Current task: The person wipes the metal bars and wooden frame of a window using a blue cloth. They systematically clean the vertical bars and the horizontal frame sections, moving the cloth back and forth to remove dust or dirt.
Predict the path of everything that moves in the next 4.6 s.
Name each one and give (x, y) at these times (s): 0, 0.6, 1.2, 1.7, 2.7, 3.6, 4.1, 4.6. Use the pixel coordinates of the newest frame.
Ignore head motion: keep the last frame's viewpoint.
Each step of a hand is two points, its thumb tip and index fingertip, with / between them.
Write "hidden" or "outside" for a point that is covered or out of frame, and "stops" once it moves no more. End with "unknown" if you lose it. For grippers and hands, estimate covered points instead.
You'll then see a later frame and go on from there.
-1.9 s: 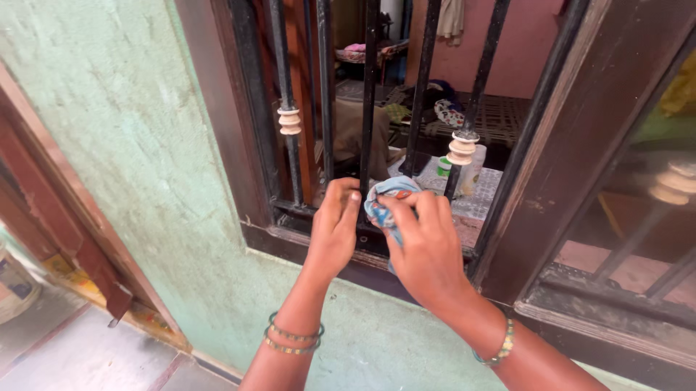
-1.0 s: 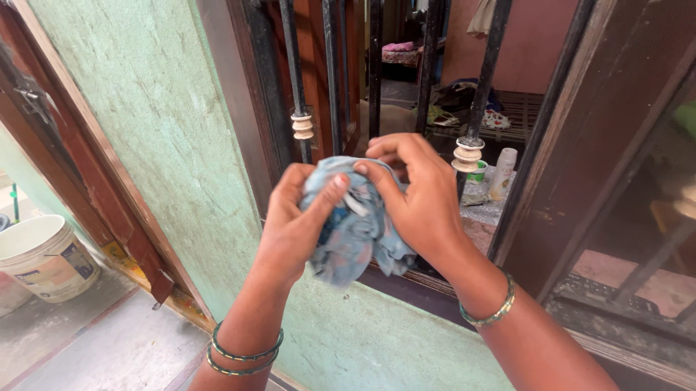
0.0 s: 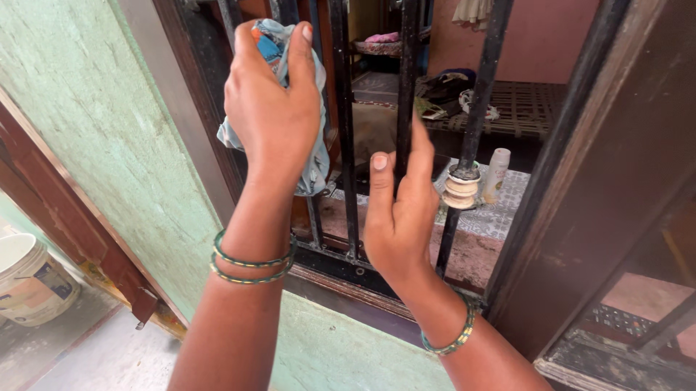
blue patterned cloth: (288, 92) (277, 122) (276, 137) (281, 232) (253, 136) (281, 204) (236, 125) (284, 98)
left hand: (305, 26)/(272, 31) (314, 90)/(282, 90) (316, 127)/(270, 95) (315, 233)/(288, 203) (262, 117)/(231, 106) (290, 201)/(259, 187) (261, 123)/(199, 96) (309, 96)/(264, 75)
right hand: (383, 157)/(406, 111) (380, 151)/(393, 116) (378, 150)/(394, 116) (372, 158)/(389, 118) (374, 161)/(394, 121) (379, 160)/(392, 127) stops

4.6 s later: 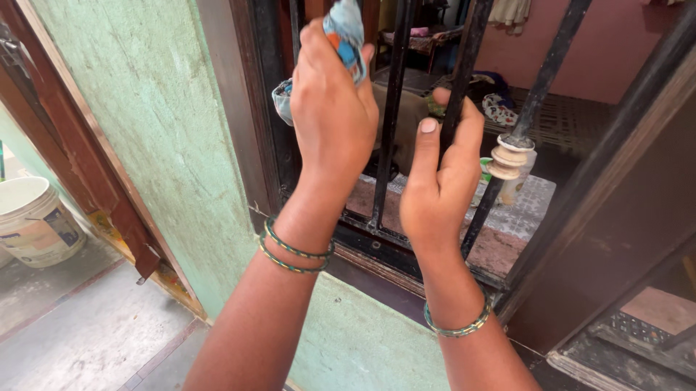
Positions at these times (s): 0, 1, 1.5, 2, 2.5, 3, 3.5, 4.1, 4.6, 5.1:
blue patterned cloth: (339, 49) (393, 0) (386, 66) (369, 211) (464, 60) (441, 126) (413, 222) (535, 14) (537, 80) (456, 235)
left hand: (364, 51)/(323, 21) outside (417, 61)/(371, 34) (379, 217)/(359, 177) outside (472, 107)/(435, 74) (434, 215)/(407, 180) outside/(555, 8) (537, 89)/(524, 49) (479, 203)/(441, 165)
right hand: (431, 121)/(442, 90) (445, 165)/(444, 130) (434, 192)/(439, 151) (432, 195)/(434, 156) (435, 214)/(425, 170) (402, 264)/(432, 229) (491, 240)/(530, 192) (446, 215)/(489, 182) (437, 231)/(470, 184) (432, 302)/(496, 254)

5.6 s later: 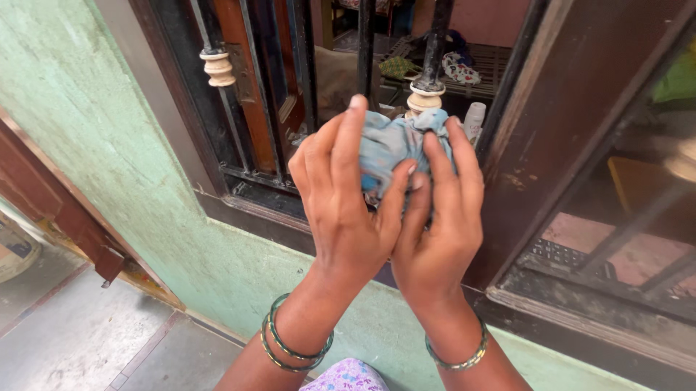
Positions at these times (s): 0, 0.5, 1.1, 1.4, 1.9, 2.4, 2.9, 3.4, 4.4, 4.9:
blue patterned cloth: (394, 147) (403, 204) (340, 12) (350, 33) (347, 195) (278, 6) (309, 177) outside outside (203, 61)
left hand: (400, 164)/(366, 113) (389, 219)/(395, 179) (348, 47)/outside (337, 65)/(328, 3) (321, 213)/(332, 169) (259, 5)/outside (285, 207)/(293, 162) (198, 8)/outside (129, 16)/outside (179, 100)/(191, 57)
right hand: (422, 175)/(432, 141) (406, 228)/(416, 200) (396, 10)/outside (375, 36)/(359, 9) (362, 212)/(348, 181) (315, 1)/outside (326, 203)/(305, 171) outside outside (226, 72)/(209, 51)

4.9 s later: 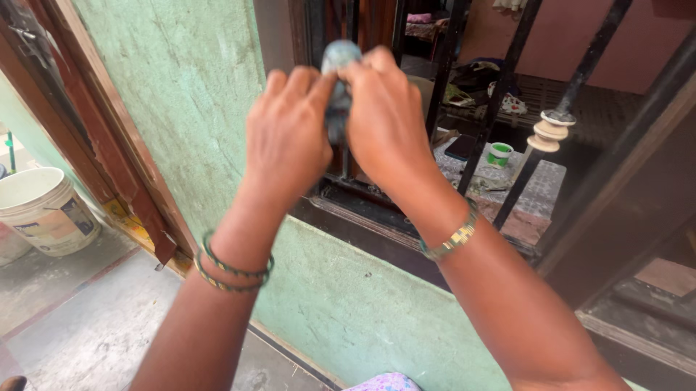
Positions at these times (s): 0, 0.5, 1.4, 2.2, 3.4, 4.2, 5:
blue patterned cloth: (339, 81) (331, 152) (377, 134) (452, 69) (450, 267) (434, 258) (470, 273)
left hand: (309, 114)/(327, 77) (314, 186)/(317, 145) (358, 178)/(359, 136) (427, 95)/(431, 46) (377, 195)/(341, 162) (348, 175)/(342, 169) (351, 177)/(342, 168)
right hand: (360, 94)/(347, 73) (336, 174)/(329, 143) (385, 158)/(378, 129) (478, 67)/(462, 35) (426, 283)/(443, 252) (395, 255)/(411, 237) (450, 282)/(470, 256)

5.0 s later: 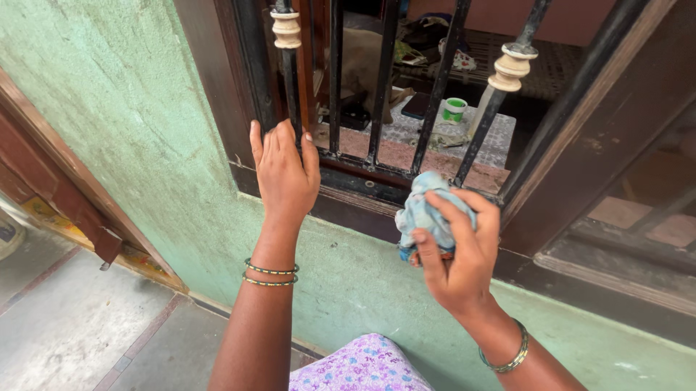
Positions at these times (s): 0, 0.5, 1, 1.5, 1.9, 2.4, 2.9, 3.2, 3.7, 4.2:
blue patterned cloth: (432, 215) (430, 161) (428, 99) (426, 23) (434, 41) (417, 96) outside (383, 78) (362, 35) (328, 26)

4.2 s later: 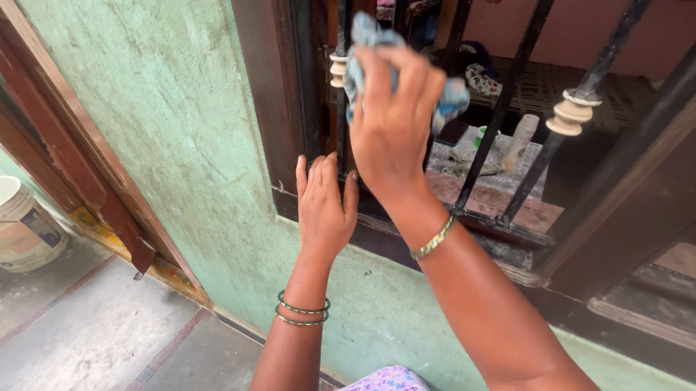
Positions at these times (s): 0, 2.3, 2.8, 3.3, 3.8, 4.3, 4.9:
blue patterned cloth: (389, 74) (417, 45) (389, 198) (484, 26) (415, 195) (494, 53) (449, 199)
left hand: (351, 174)/(335, 154) (355, 181)/(337, 159) (343, 181)/(339, 151) (348, 182)/(336, 157) (339, 187)/(338, 154) (343, 187)/(337, 154) (387, 210)/(363, 176)
right hand: (367, 88)/(365, 53) (392, 29)/(397, 1) (389, 191)/(376, 166) (451, 33)/(446, 7) (420, 191)/(410, 169) (504, 57)/(531, 25) (444, 209)/(440, 189)

